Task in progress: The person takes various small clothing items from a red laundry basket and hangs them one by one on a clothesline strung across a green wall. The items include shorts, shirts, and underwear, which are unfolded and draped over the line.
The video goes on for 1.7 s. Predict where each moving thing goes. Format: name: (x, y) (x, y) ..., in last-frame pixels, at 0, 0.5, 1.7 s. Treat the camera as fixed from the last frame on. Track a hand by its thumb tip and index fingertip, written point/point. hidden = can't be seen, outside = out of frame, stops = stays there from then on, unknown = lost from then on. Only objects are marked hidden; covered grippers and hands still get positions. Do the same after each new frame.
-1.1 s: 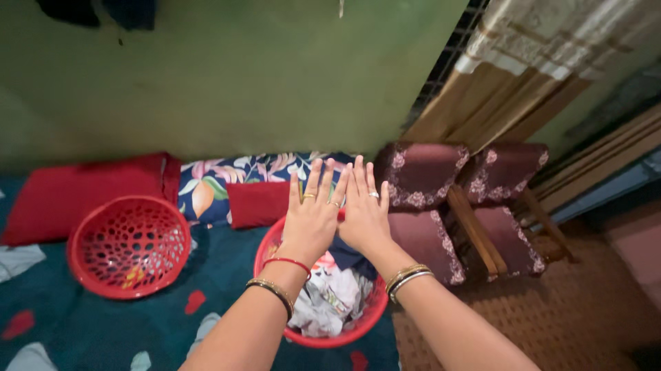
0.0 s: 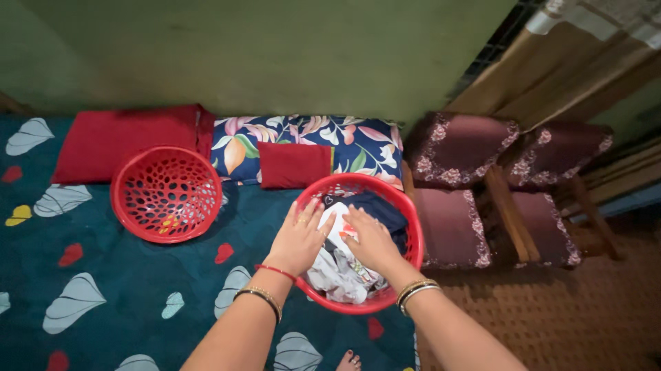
light grey garment: (340, 276) (340, 276) (329, 256)
left hand: (317, 237)/(332, 211) (306, 249)/(318, 221) (308, 250)/(304, 202)
right hand: (344, 239)/(345, 217) (333, 253)/(335, 235) (335, 255)/(334, 250)

